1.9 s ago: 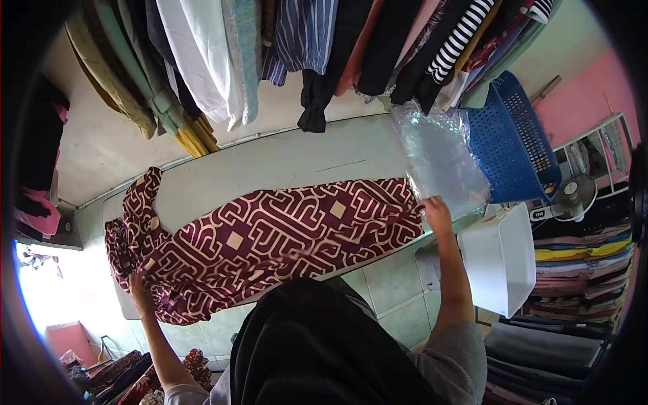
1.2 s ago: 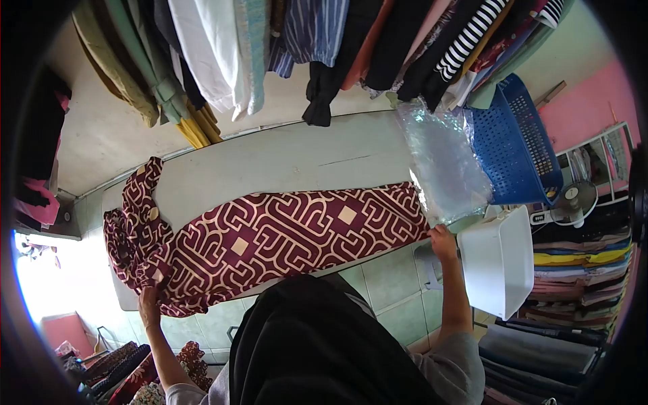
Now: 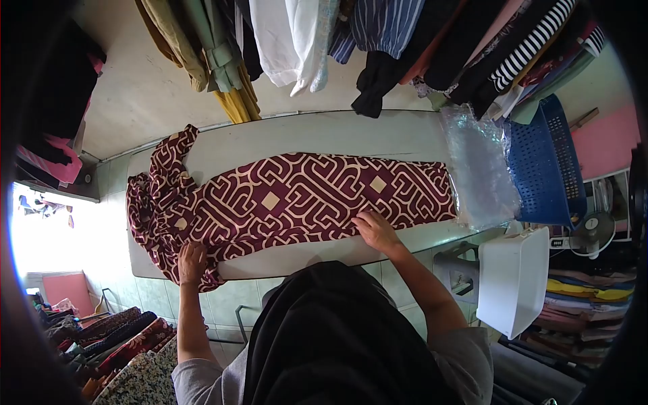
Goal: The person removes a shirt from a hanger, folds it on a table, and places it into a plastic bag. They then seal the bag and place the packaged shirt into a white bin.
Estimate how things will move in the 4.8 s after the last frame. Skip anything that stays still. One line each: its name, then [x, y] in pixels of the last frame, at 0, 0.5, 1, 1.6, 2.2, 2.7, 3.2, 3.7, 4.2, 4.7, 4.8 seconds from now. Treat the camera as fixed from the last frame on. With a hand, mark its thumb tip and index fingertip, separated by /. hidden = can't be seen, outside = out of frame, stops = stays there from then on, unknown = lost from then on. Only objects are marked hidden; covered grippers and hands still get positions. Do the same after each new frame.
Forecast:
maroon patterned trousers: [316, 199] [316, 199] [323, 201] [331, 201] [330, 201] [330, 200] [337, 204] [336, 202] [335, 208] [331, 199] [329, 201]
left hand: [206, 254]/[203, 247] [251, 244]/[255, 234] [246, 252]/[248, 250] [212, 251]/[211, 247] [233, 218]/[231, 216] [283, 187]/[296, 169] [292, 192]/[301, 179] [314, 192]/[317, 171] [299, 195]/[302, 192] [259, 187]/[255, 179] [259, 187]/[254, 178]
right hand: [361, 230]/[355, 218] [379, 221]/[375, 211] [403, 225]/[400, 216] [459, 205]/[458, 196] [448, 183]/[444, 174] [441, 185]/[441, 180] [446, 183]/[444, 178] [447, 188]/[447, 184] [451, 192]/[450, 189] [441, 172]/[440, 167] [439, 177]/[439, 172]

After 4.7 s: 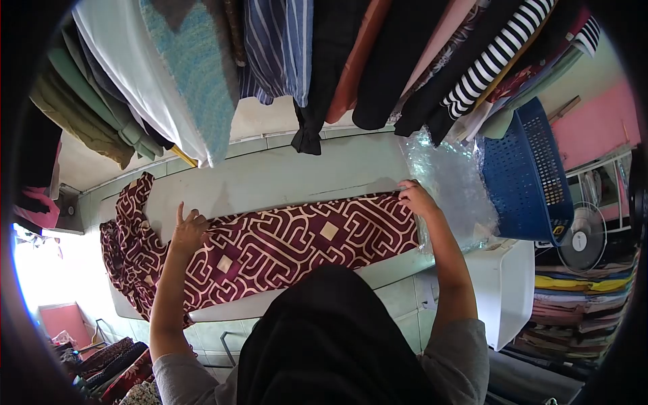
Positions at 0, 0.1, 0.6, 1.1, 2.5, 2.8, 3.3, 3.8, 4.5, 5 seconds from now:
maroon patterned trousers: [278, 246] [277, 247] [281, 236] [264, 240] [281, 240] [281, 241] [245, 252] [230, 254] [255, 246] [261, 249]
left hand: [210, 237]/[205, 228] [209, 237]/[204, 228] [207, 210]/[200, 196] [146, 273]/[133, 266] [213, 274]/[195, 255] [215, 274]/[197, 255] [196, 257]/[214, 251] [211, 265]/[210, 254] [254, 257]/[241, 248] [246, 255]/[238, 250]
right hand: [401, 201]/[400, 196] [400, 206]/[399, 200] [404, 187]/[408, 175] [379, 238]/[381, 215] [392, 234]/[406, 240] [405, 210]/[399, 204] [304, 259]/[301, 238] [296, 267]/[296, 236] [348, 213]/[352, 217] [360, 230]/[370, 227]

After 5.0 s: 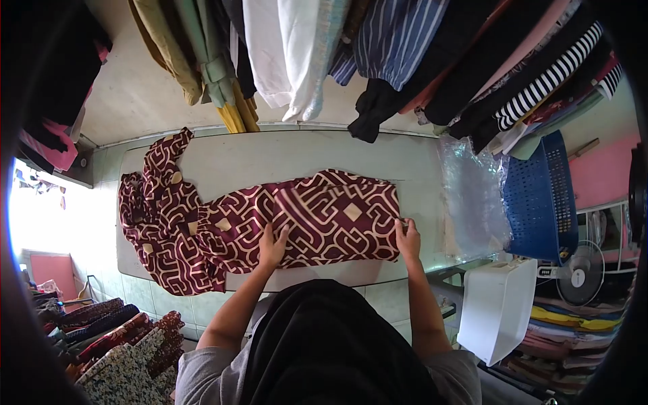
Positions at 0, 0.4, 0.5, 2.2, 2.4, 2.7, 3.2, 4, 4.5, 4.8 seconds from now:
maroon patterned trousers: [302, 222] [302, 221] [304, 221] [303, 220] [324, 218] [351, 214] [354, 212] [389, 197] [407, 187] [407, 188]
left hand: [288, 224]/[278, 220] [291, 232]/[273, 217] [292, 232]/[273, 216] [232, 240]/[233, 229] [281, 229]/[281, 216] [355, 269]/[354, 238] [329, 249]/[336, 232] [351, 225]/[351, 212] [294, 243]/[289, 229] [210, 255]/[189, 248]
right hand: [398, 219]/[405, 219] [396, 216]/[407, 209] [393, 203]/[403, 189] [287, 237]/[293, 210] [321, 216]/[320, 196] [406, 212]/[386, 207] [395, 231]/[413, 220] [363, 229]/[375, 207] [389, 222]/[397, 198] [367, 236]/[377, 210]

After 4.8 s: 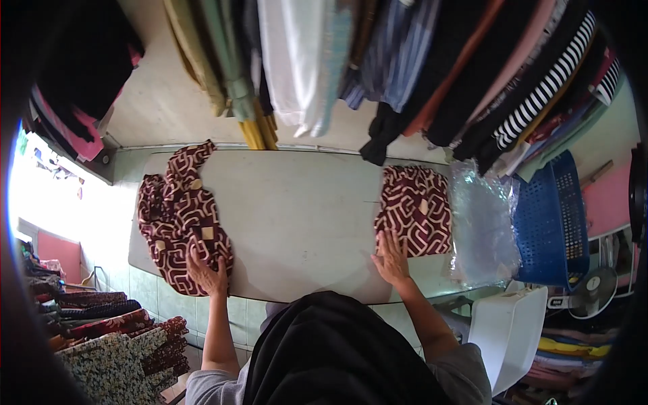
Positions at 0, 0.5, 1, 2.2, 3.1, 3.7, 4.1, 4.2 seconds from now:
maroon patterned shirt: [183, 223] [217, 232] [252, 243] [259, 278] [275, 286] [292, 319] [299, 352] [296, 352]
left hand: [219, 259]/[199, 249] [256, 281]/[259, 273] [197, 245]/[194, 231] [211, 253]/[212, 241] [221, 253]/[224, 250] [280, 338]/[281, 325] [279, 376]/[293, 377] [271, 372]/[291, 376]
right hand: [371, 256]/[383, 231] [257, 253]/[268, 228] [283, 289]/[292, 277] [314, 270]/[313, 270] [334, 351]/[334, 341] [284, 353]/[267, 340] [308, 390]/[303, 377] [302, 388]/[291, 369]

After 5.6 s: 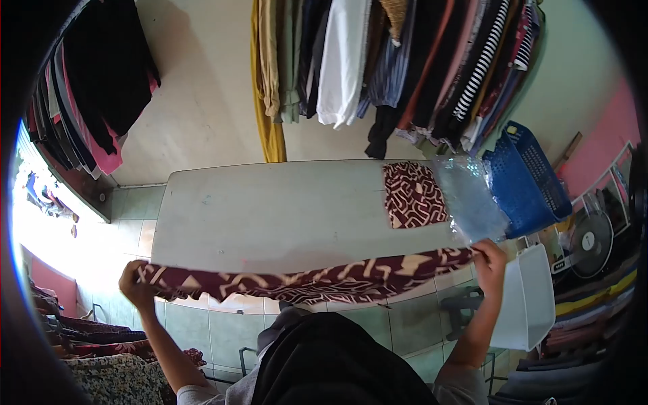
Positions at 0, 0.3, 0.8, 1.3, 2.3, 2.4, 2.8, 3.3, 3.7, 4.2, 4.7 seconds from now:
maroon patterned shirt: [319, 283] [276, 231] [276, 216] [276, 215] [263, 241] [261, 234] [268, 175] [233, 120] [264, 207] [268, 215] [267, 216]
left hand: [142, 267]/[142, 263] [159, 191]/[158, 189] [225, 230]/[214, 217] [213, 236]/[209, 237] [242, 177]/[249, 182] [199, 168]/[210, 171] [181, 101]/[185, 100] [116, 127]/[118, 118] [183, 249]/[181, 248] [191, 269]/[187, 266] [201, 265]/[194, 261]
right hand: [475, 254]/[471, 249] [404, 183]/[405, 187] [322, 230]/[335, 212] [336, 233]/[345, 235] [361, 285]/[363, 278] [376, 270]/[376, 263] [385, 122]/[382, 121] [404, 150]/[393, 130] [360, 252]/[354, 247] [362, 275]/[361, 268] [365, 279]/[361, 275]

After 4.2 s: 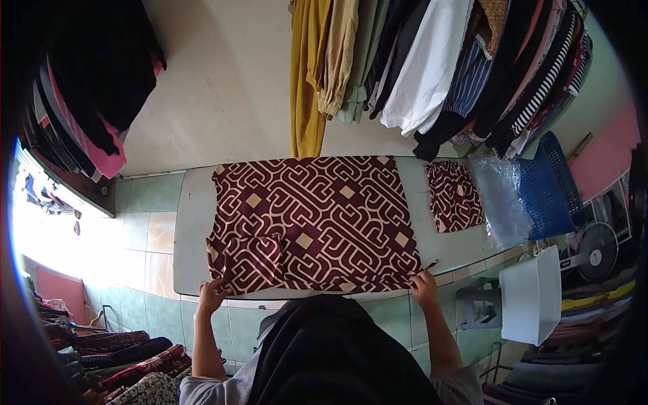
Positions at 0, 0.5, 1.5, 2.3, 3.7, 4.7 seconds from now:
maroon patterned shirt: [312, 225] [310, 225] [308, 210] [308, 203] [308, 203] [311, 227]
left hand: [226, 290]/[221, 287] [238, 286]/[229, 281] [220, 270]/[221, 264] [252, 188]/[241, 177] [303, 221]/[299, 204] [249, 300]/[247, 298]
right hand: [412, 285]/[412, 279] [413, 287]/[410, 284] [404, 257]/[404, 250] [343, 194]/[351, 178] [306, 225]/[313, 205] [400, 270]/[406, 264]

